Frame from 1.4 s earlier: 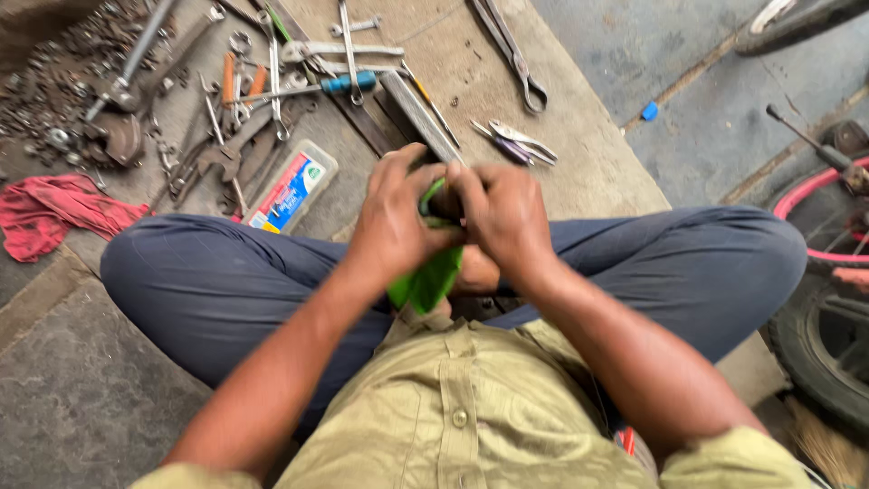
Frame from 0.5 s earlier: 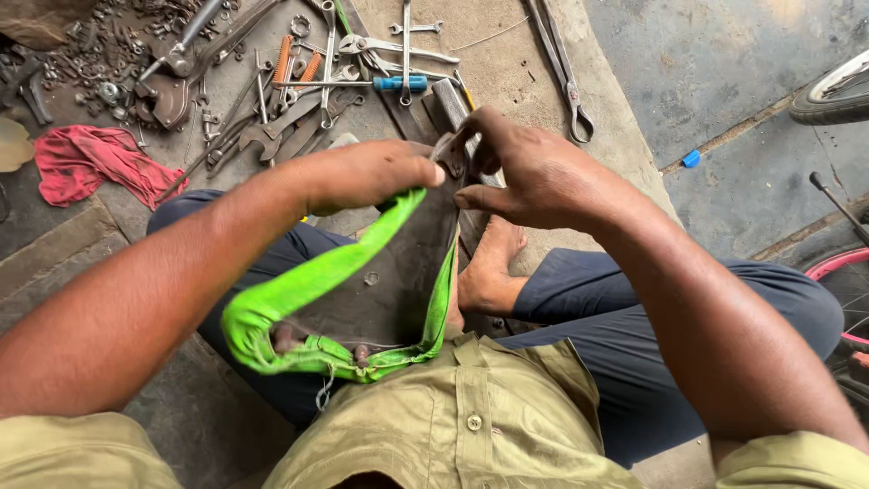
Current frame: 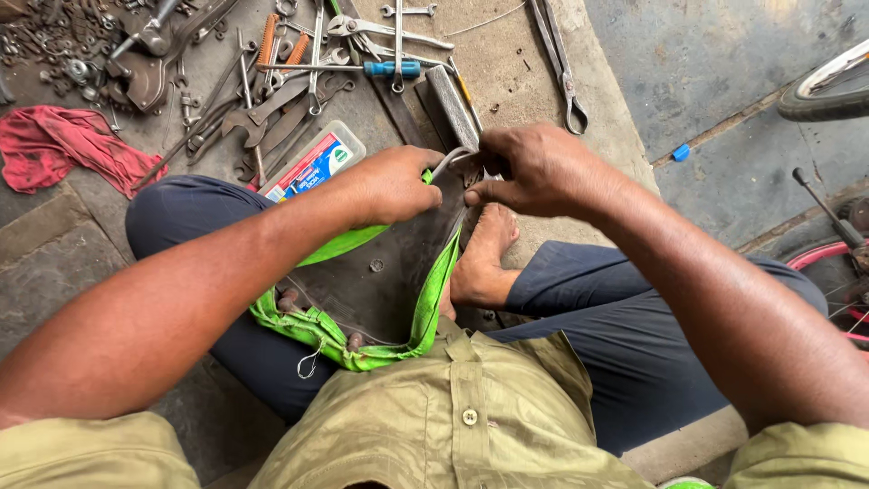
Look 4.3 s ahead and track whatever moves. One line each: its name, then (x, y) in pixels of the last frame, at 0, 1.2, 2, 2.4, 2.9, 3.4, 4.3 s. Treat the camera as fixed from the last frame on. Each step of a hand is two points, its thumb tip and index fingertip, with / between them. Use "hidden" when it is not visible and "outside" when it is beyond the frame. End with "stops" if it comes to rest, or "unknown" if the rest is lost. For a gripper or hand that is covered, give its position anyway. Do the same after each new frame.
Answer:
bicycle saddle with green cover: (377, 272) (382, 256) (379, 257) (372, 277) (390, 295) (398, 299) (413, 292)
silver slip-joint pliers: hidden (534, 143) (562, 103) (570, 167) (511, 245) (519, 235) (538, 211)
tarnished metal saddle nose bracket: (464, 162) (455, 155) (448, 140) (454, 161) (463, 182) (484, 188) (480, 210)
left hand: (437, 197)/(448, 174) (434, 189)/(459, 157) (420, 165)/(450, 111) (425, 183)/(447, 126) (447, 212)/(450, 147) (443, 216)/(457, 157) (464, 239)/(464, 153)
right hand: (472, 199)/(491, 167) (540, 135)/(547, 129) (556, 127)/(556, 153) (587, 210)/(572, 204) (520, 283)/(485, 274) (500, 264)/(500, 292) (576, 189)/(588, 186)

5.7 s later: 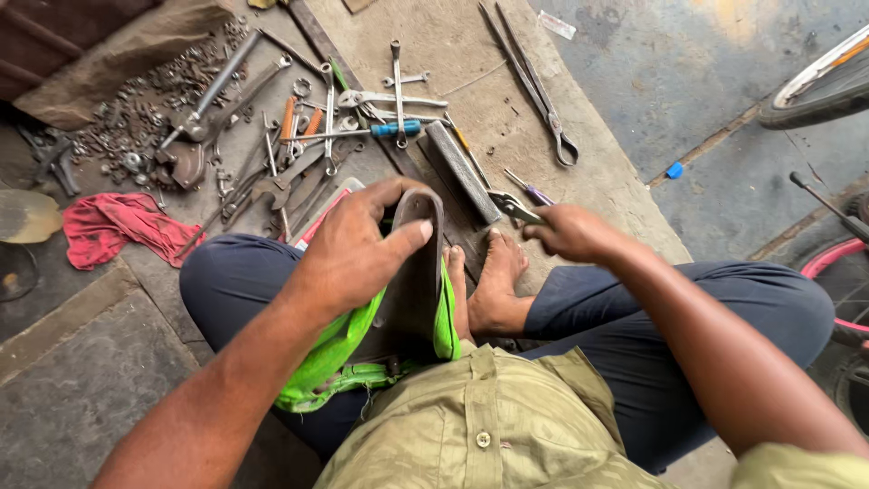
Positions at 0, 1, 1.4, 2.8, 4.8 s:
bicycle saddle with green cover: (387, 306) (324, 323) (342, 322) (401, 304) (526, 274)
silver slip-joint pliers: (519, 211) (391, 235) (411, 224) (527, 203) hidden
left hand: (421, 230)/(425, 204) (307, 273)/(301, 236) (341, 249)/(328, 210) (433, 212)/(416, 193) (280, 216)/(267, 202)
right hand: (532, 231)/(533, 235) (438, 254)/(397, 174) (472, 229)/(475, 219) (546, 223)/(545, 228) (582, 226)/(593, 194)

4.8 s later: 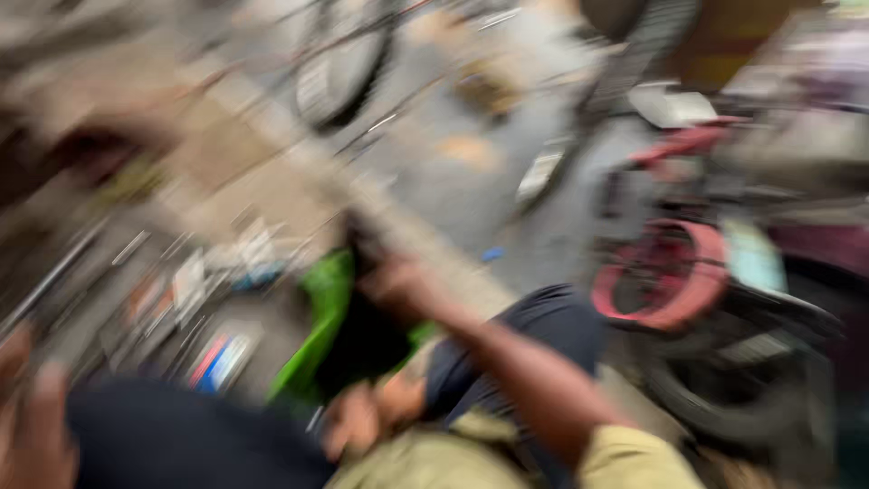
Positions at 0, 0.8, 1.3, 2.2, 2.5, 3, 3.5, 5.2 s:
bicycle saddle with green cover: (346, 326) (405, 283) (409, 287) (427, 304) (437, 298) (428, 300) (425, 303) (378, 331)
clear plastic box with blue and red label: (224, 360) (224, 360) (200, 361) (184, 389) (208, 380) (223, 367) stops
left hand: (62, 371)/(43, 365) (172, 403)/(146, 400) (173, 386)/(174, 384) (141, 452)/(131, 441) (230, 420)/(205, 429) (175, 400)/(180, 402) (125, 441)/(113, 433) (216, 316)/(218, 318)
right hand: (368, 270)/(368, 247) (387, 253)/(391, 243) (382, 264)/(385, 254) (374, 272)/(379, 259) (386, 264)/(395, 254) (378, 271)/(385, 262) (377, 272)/(383, 261) (378, 288)/(386, 278)

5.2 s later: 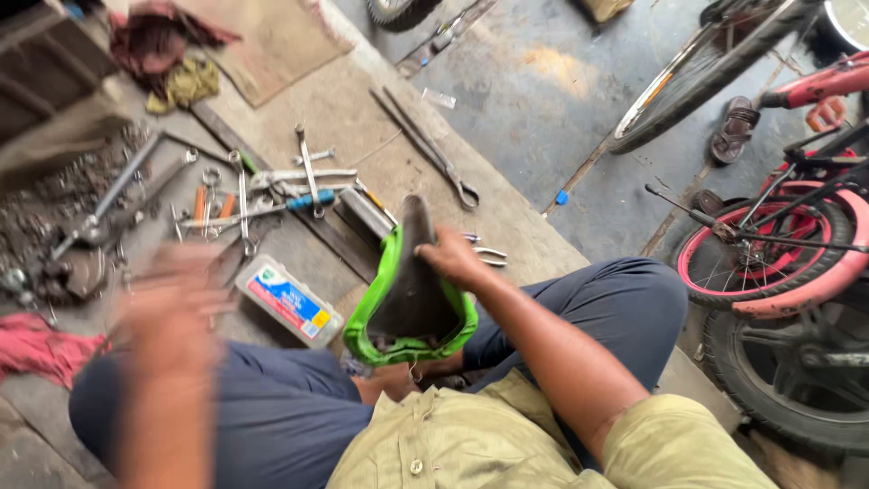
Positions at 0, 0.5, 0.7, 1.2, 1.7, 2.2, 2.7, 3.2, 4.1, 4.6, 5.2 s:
bicycle saddle with green cover: (410, 296) (390, 273) (389, 275) (388, 281) (397, 289) (401, 303) (389, 338) (390, 339) (415, 297) (357, 298) (312, 335)
left hand: (250, 266)/(252, 265) (394, 246)/(380, 243) (383, 242)/(369, 238) (402, 253)/(389, 250) (408, 262)/(401, 259) (412, 271)/(401, 263) (403, 274)/(396, 258) (402, 275)/(394, 260) (414, 263)/(423, 259) (347, 240)/(377, 283) (304, 300)/(292, 300)
right hand: (417, 252)/(427, 242) (393, 283)/(394, 273) (392, 282)/(390, 273) (387, 284)/(386, 273) (408, 252)/(398, 257) (389, 257)/(386, 259) (438, 229)/(433, 229) (425, 216)/(422, 214) outside/(844, 424) outside (747, 488)/(696, 451)

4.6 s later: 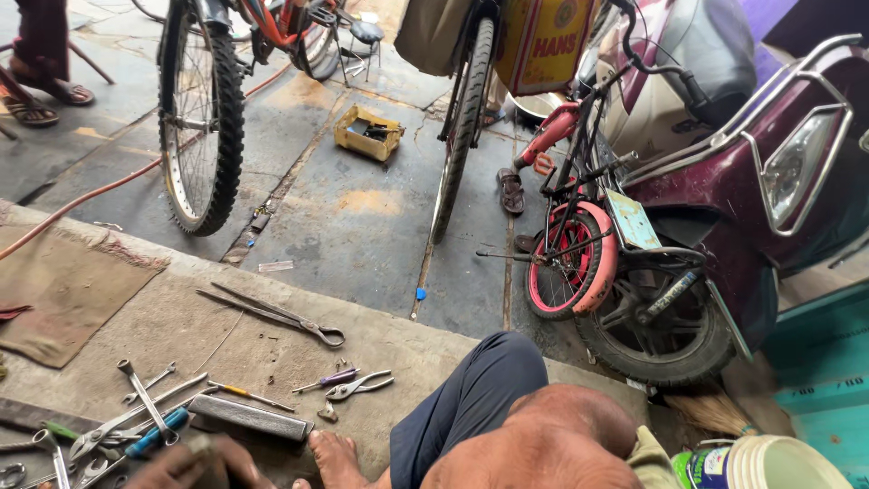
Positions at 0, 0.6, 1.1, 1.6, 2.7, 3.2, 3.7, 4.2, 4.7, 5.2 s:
bicycle saddle with green cover: (217, 473) outside outside outside outside outside outside outside outside (242, 448)
shiny metal saddle nose bracket: hidden hidden (158, 422) (189, 412) (210, 414) (213, 437) (239, 438) (272, 455) (273, 460) (207, 343)
left hand: (185, 427)/(233, 447) outside (158, 444)/(204, 435) (184, 434)/(222, 416) (196, 433)/(237, 412) (204, 430)/(248, 411) (225, 449)/(247, 443) (251, 459)/(271, 453) (258, 481)/(286, 434) (206, 353)/(199, 363)
right hand: outside (420, 470)/(409, 457) (213, 449)/(203, 443) (208, 459)/(200, 454) (218, 457)/(200, 441) (218, 447)/(201, 435) (260, 448)/(248, 435) (293, 457)/(281, 434) (296, 468)/(273, 445) (233, 354)/(228, 343)

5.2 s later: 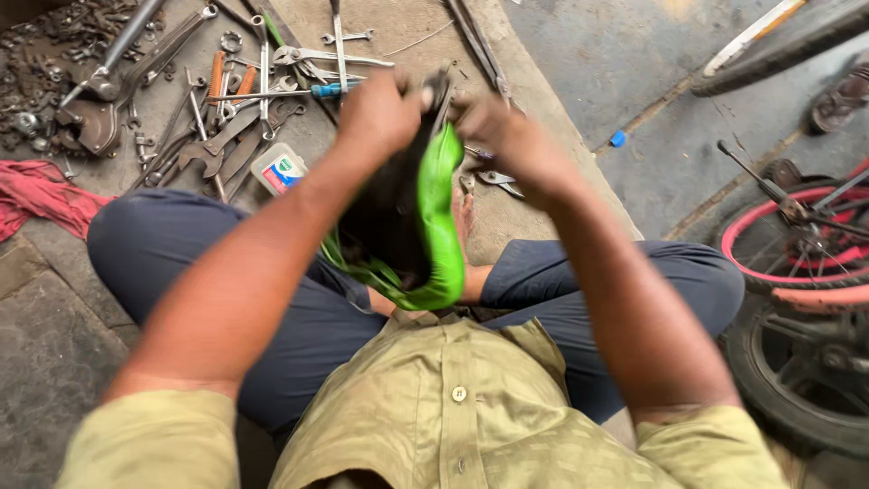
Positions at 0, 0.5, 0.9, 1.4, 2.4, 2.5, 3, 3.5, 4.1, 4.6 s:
bicycle saddle with green cover: (405, 217) (429, 242) (427, 256) (428, 249) (428, 247) (427, 245) (427, 252) (427, 248) stops
small purple-handled screwdriver: (475, 152) (475, 152) (475, 152) (475, 152) (475, 152) (475, 152) (490, 150) (488, 145) (469, 170) (459, 163)
shiny metal saddle nose bracket: (436, 90) (425, 153) (432, 173) (434, 168) (444, 163) (442, 163) (441, 172) (443, 171) stops
left hand: (430, 100)/(414, 103) (428, 161)/(419, 156) (432, 191)/(429, 182) (439, 177)/(431, 180) (437, 172)/(431, 172) (438, 176)/(433, 177) (440, 184)/(432, 187) (464, 182)/(437, 190) (460, 175)/(434, 186) (461, 173)/(436, 183)
right hand: (467, 131)/(460, 110) (444, 188)/(446, 169) (446, 202)/(449, 191) (446, 190)/(458, 178) (446, 162)/(447, 146) (445, 163)/(446, 147) (500, 156)/(498, 146) (502, 157)/(500, 145) (474, 173)/(470, 169) (473, 162)/(465, 162)

